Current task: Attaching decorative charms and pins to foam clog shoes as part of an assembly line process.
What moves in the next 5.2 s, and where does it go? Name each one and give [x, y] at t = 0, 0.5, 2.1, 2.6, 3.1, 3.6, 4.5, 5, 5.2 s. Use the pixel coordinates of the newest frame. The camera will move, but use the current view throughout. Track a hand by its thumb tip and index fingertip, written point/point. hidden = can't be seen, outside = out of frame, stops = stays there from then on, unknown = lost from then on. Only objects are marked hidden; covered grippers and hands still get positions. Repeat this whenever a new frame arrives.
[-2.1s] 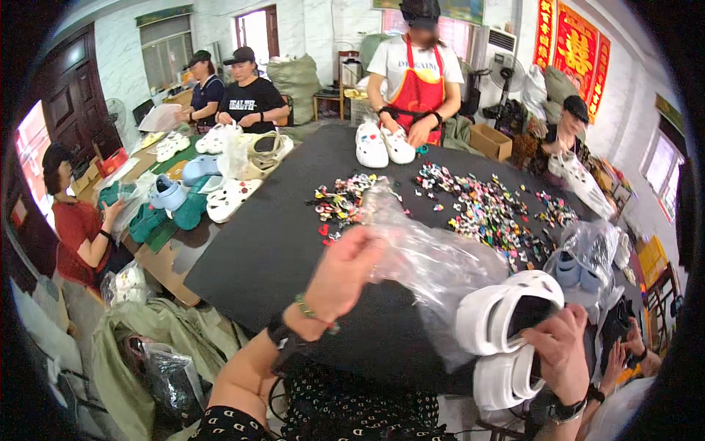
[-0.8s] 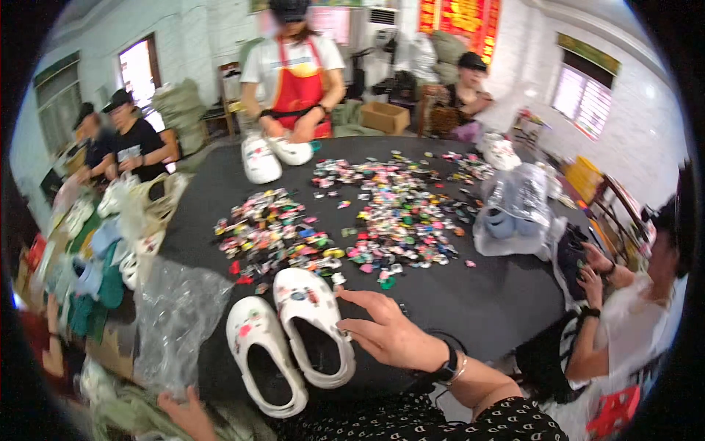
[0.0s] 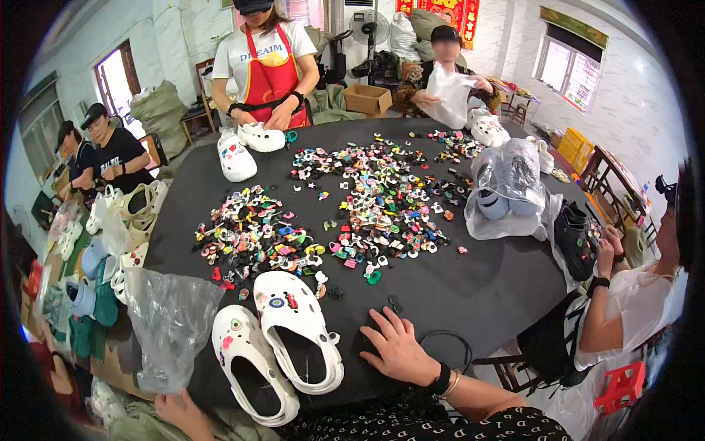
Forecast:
white clog with pink flower charm: [249, 362] [249, 362] [249, 362] [249, 362] [247, 355] [230, 335] [216, 323] stops
white clog with red car charm: [296, 327] [296, 327] [296, 327] [296, 327] [296, 327] [287, 331] [252, 361] [261, 350] [263, 349]
clear plastic bag: [171, 325] [175, 325] [36, 292] [29, 290] [29, 290] [29, 290] hidden hidden hidden
small pastel shoe charm: hidden hidden hidden hidden hidden [331, 339] [334, 337] [337, 327] [325, 324]
left hand: [183, 393]/[169, 391] [198, 392]/[179, 384] [81, 335]/[70, 334] [115, 338]/[115, 333] [275, 385]/[255, 370] [277, 356]/[245, 350] [195, 372]/[187, 343] [249, 328]/[257, 325] [262, 335]/[263, 324]
right hand: [365, 355]/[366, 329] [365, 355]/[365, 329] [367, 349]/[363, 324] [377, 348]/[374, 326] [372, 350]/[370, 325] [341, 386]/[320, 348] [335, 351]/[337, 325] [339, 335]/[338, 326] [330, 326]/[323, 320]

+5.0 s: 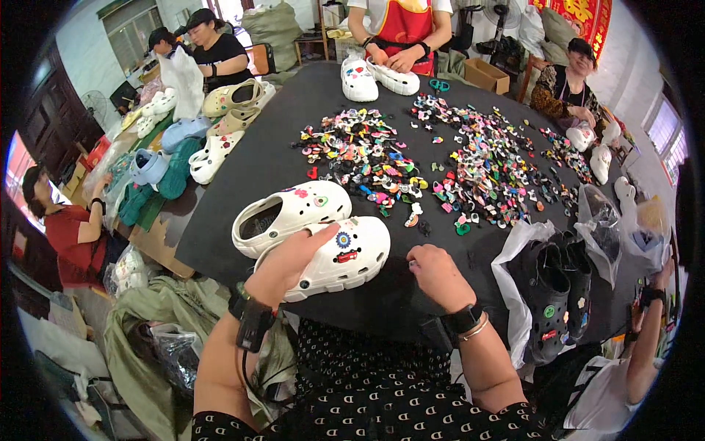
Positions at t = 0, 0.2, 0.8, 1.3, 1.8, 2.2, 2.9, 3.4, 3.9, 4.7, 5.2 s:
white clog with pink flower charm: [294, 215] [294, 215] [294, 215] [294, 215] [294, 215] [294, 215] [294, 215] [294, 215] [305, 213] [322, 204] [321, 207]
white clog with red car charm: [331, 257] [333, 257] [324, 264] [327, 269] [325, 272] [317, 272] stops
small pastel shoe charm: [412, 262] [409, 250] [364, 263] [371, 265] [355, 265] [342, 266] stops
left hand: [334, 228]/[339, 231] [344, 240]/[345, 233] [351, 273]/[354, 254] [357, 288]/[357, 262] [357, 288]/[360, 263] [321, 272]/[316, 260] [304, 262]/[283, 255] [290, 206]/[277, 210] [307, 195]/[290, 207] [328, 192]/[326, 202] [326, 205]/[327, 209]
right hand: [411, 271]/[413, 262] [412, 254]/[409, 245] [371, 269]/[368, 259] [375, 276]/[366, 217] [373, 274]/[365, 230] [358, 285]/[360, 241] [401, 202]/[411, 187] [408, 199]/[412, 191] [415, 202]/[413, 194] [434, 205]/[439, 197] [415, 195]/[419, 183]

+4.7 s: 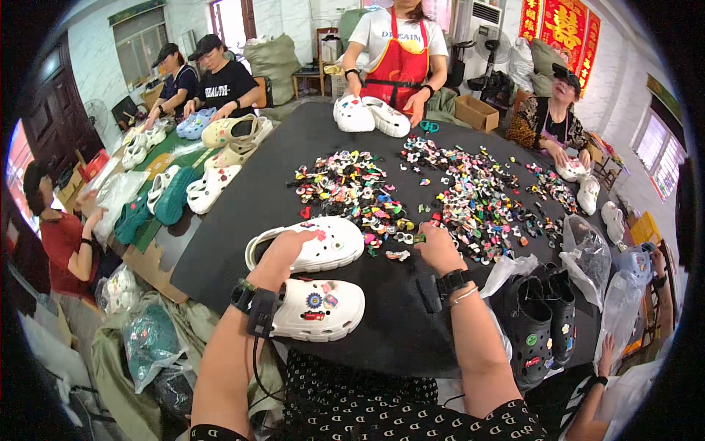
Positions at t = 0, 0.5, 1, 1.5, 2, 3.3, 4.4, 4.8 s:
small teal shoe charm: hidden hidden hidden hidden [342, 231] hidden [336, 246] [333, 249]
left hand: [319, 233]/[318, 241] [317, 245]/[319, 248] [316, 245]/[318, 242] [321, 244]/[325, 241] [320, 253]/[323, 250] [323, 269]/[327, 262] [329, 251]/[331, 243] [327, 252]/[328, 243]
right hand: [420, 246]/[425, 238] [401, 237]/[405, 226] [413, 229]/[408, 226] [420, 236]/[415, 232] [350, 233]/[348, 225] [340, 252]/[325, 216] [340, 249]/[337, 217] [335, 253]/[332, 216]

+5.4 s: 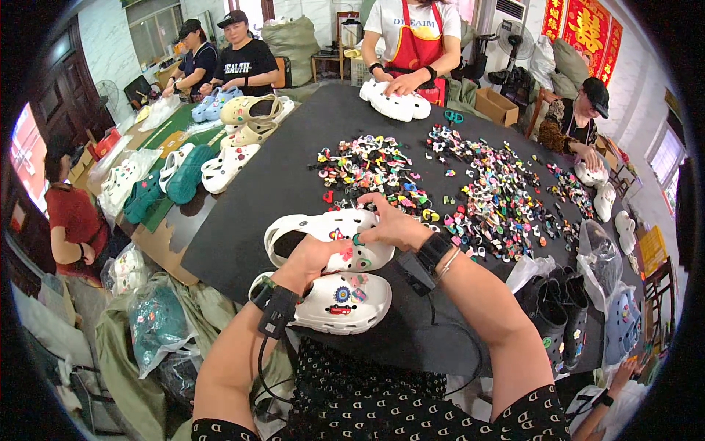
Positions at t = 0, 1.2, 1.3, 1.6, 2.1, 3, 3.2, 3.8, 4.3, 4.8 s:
white clog with pink flower charm: [336, 239] [322, 245] [322, 245] [323, 242] [272, 224] [148, 156] stops
white clog with red car charm: [334, 302] [334, 302] [334, 302] [323, 295] [289, 274] [168, 161] stops
frosted white plastic bag: [529, 272] [529, 272] [529, 272] [529, 272] [529, 272] [529, 272] [529, 272] [529, 272] [529, 272] [512, 306]
black clog with white flower charm: [573, 323] [573, 323] [573, 323] [573, 323] [573, 323] [573, 323] [573, 323] [588, 304] [566, 300] [563, 300]
small teal shoe charm: [357, 239] [349, 227] [349, 227] [350, 226] hidden hidden hidden hidden hidden hidden
left hand: [353, 241]/[353, 228] [271, 293]/[271, 250] [270, 293]/[272, 248] [278, 272]/[276, 254] [251, 251]/[238, 250] [260, 248]/[247, 224] [305, 277]/[294, 251] [296, 280]/[287, 262] [485, 307]/[473, 279] [501, 310]/[499, 308]
right hand: [359, 243]/[360, 204] [378, 253]/[379, 231] [384, 256]/[384, 232] [412, 301]/[412, 279] [424, 315]/[422, 307] [421, 317]/[420, 310] [422, 317]/[421, 307] [561, 326]/[573, 314] [557, 317]/[570, 311] [563, 332]/[571, 315]

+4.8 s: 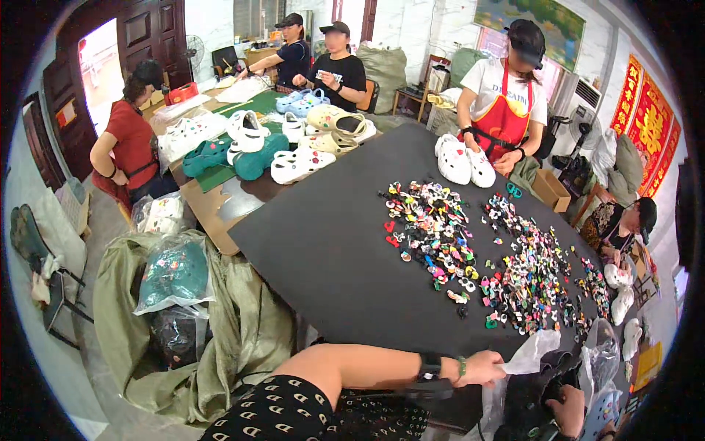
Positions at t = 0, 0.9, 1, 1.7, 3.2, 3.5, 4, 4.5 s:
frosted white plastic bag: [527, 358] [338, 294] [337, 293] [338, 289] [301, 219] [240, 90] [285, 90] [320, 129]
black clog with red car charm: [534, 413] [473, 374] [469, 373] hidden [451, 344] [456, 342] stops
black clog with white flower charm: [560, 380] [448, 318] [443, 317] hidden [410, 295] [417, 292] stops
left hand: [504, 374]/[502, 373] [287, 320]/[281, 311] [287, 320]/[281, 312] [305, 323]/[307, 287] [256, 252]/[249, 235] [234, 106]/[203, 100] [257, 149]/[240, 139] [305, 199]/[306, 186]
right hand: [549, 412]/[561, 399] [492, 356]/[488, 339] [489, 354]/[484, 338] unknown

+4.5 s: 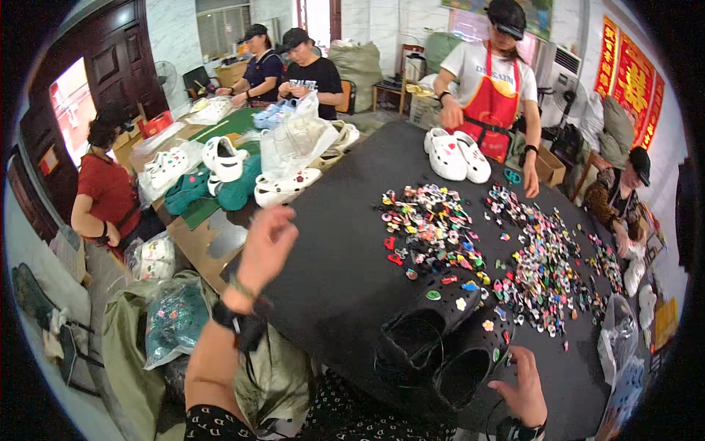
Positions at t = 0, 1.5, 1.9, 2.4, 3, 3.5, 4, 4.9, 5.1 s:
black clog with red car charm: [474, 355] [395, 352] [404, 352] [396, 349] [399, 350] [402, 350] [396, 350] [405, 353] [405, 353]
black clog with white flower charm: [427, 320] [391, 289] stops
blue and white shoe charm: [500, 313] [500, 313] [500, 313] [433, 334] [429, 329] [432, 323] [468, 291] hidden hidden
blue and yellow shoe charm: [470, 287] [470, 287] [470, 287] [470, 287] [470, 287] [470, 287] [470, 287] [447, 303] [447, 300]
left hand: [293, 233]/[291, 218] [345, 321]/[356, 300] [369, 339]/[367, 328] [401, 354]/[387, 342] [400, 354]/[384, 341] [401, 351]/[381, 342] [399, 352]/[384, 341] [392, 328]/[377, 290] [391, 327]/[377, 289]
right hand: [492, 388]/[512, 353] [444, 416]/[440, 395] [447, 366]/[452, 330] [433, 354]/[438, 330] [437, 333]/[439, 331] [436, 322]/[437, 323] [474, 294]/[474, 295] [429, 308]/[424, 286] [427, 303]/[424, 288]

